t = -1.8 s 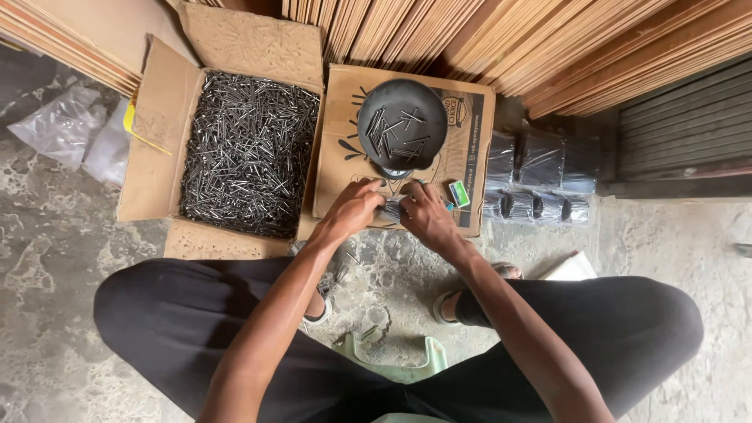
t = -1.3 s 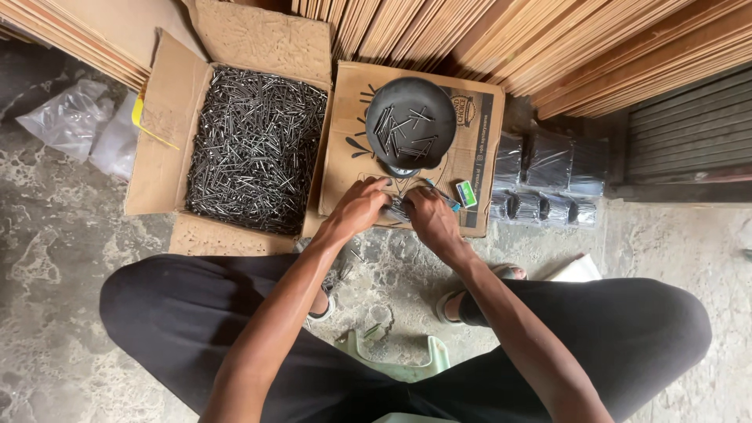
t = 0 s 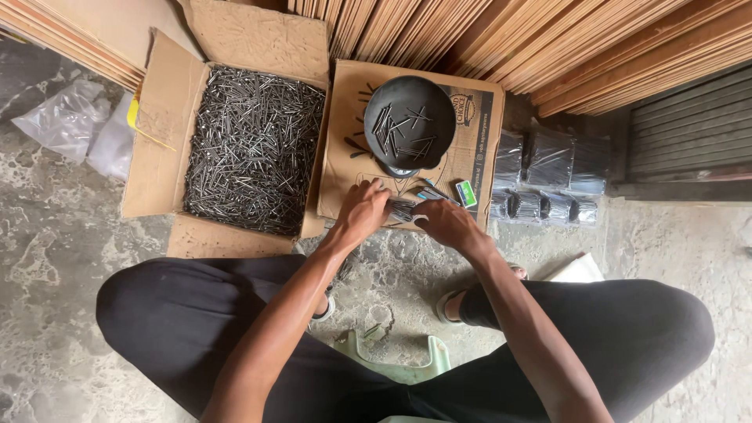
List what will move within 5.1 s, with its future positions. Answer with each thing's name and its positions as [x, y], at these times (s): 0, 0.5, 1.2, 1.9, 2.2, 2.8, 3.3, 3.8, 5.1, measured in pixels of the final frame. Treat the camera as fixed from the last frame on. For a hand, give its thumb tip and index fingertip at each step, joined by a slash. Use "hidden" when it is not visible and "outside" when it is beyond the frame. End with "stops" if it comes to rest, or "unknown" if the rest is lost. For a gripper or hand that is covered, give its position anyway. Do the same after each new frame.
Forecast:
right hand: [415, 221]/[411, 218] [412, 158]/[411, 147] [416, 154]/[411, 142] [406, 206]/[407, 201] [405, 216]/[405, 208] [401, 213]/[405, 212] [398, 218]/[396, 217] [416, 216]/[412, 212] [412, 154]/[417, 142]

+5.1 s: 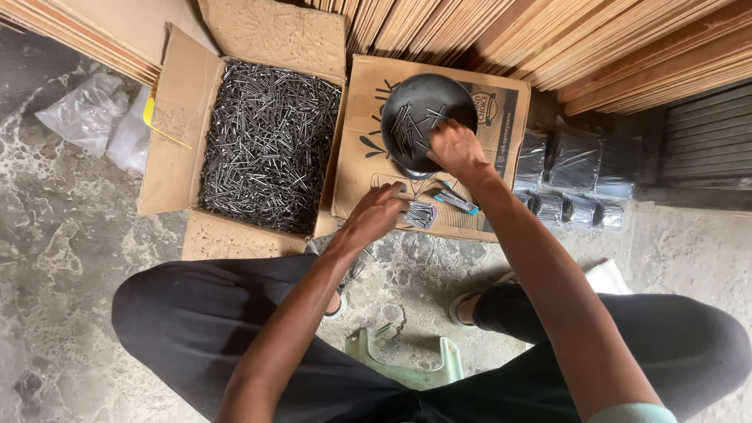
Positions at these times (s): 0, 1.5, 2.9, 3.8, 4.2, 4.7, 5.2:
right hand: [431, 155]/[436, 142] [424, 219]/[425, 216] [443, 180]/[440, 171] [432, 154]/[439, 147] [429, 200]/[427, 192] [420, 214]/[423, 209] [416, 215]/[422, 212]

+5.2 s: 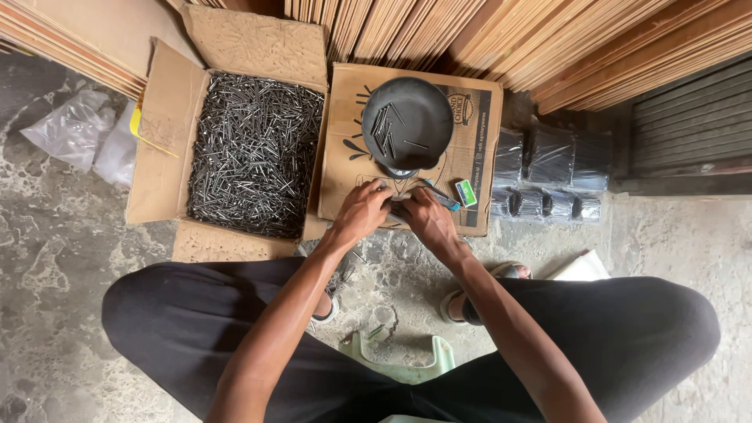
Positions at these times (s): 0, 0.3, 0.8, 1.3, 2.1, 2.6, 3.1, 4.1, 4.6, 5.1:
left hand: [390, 205]/[390, 203] [388, 206]/[389, 201] [378, 216]/[390, 204] [378, 211]/[384, 209] stops
right hand: [400, 213]/[405, 210] [401, 216]/[404, 209] [403, 218]/[409, 213] [397, 157]/[401, 150] [395, 159]/[409, 146] [408, 174]/[406, 167] [402, 215]/[401, 208] [409, 224]/[412, 218] [412, 178]/[409, 171] [402, 154]/[415, 148]

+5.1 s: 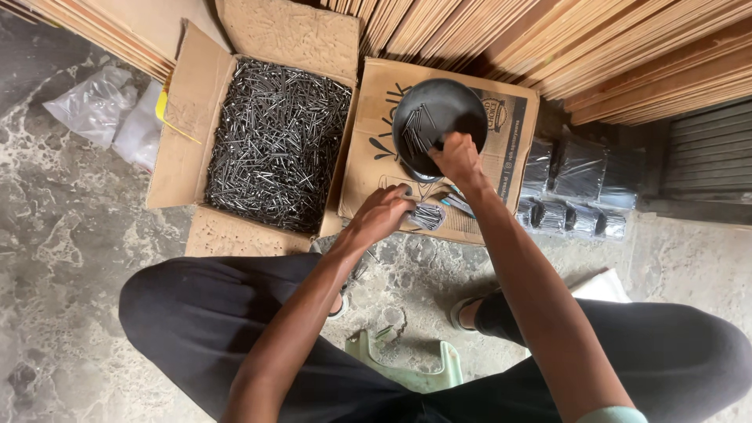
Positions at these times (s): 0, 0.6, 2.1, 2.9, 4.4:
right hand: [429, 156]/[443, 151] [418, 151]/[430, 145] [427, 222]/[428, 214] [433, 157]/[435, 143] [424, 217]/[429, 210]

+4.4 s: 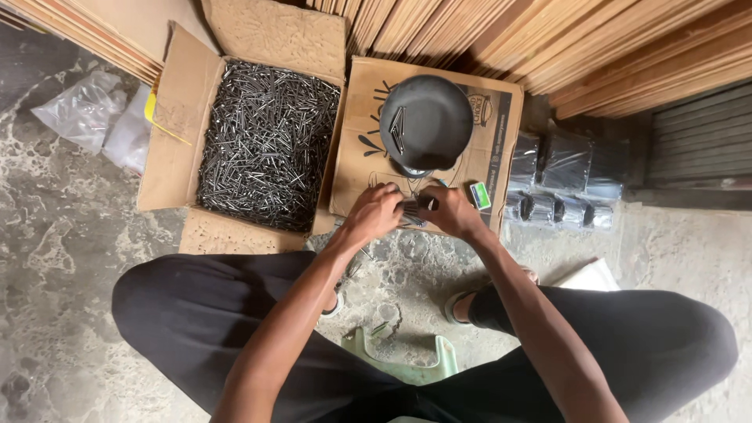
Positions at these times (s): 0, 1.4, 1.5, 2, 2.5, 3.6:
right hand: [412, 212]/[417, 204] [425, 217]/[424, 219] [419, 212]/[419, 214] [416, 157]/[420, 140] [410, 146]/[421, 135] [434, 184]/[429, 180]

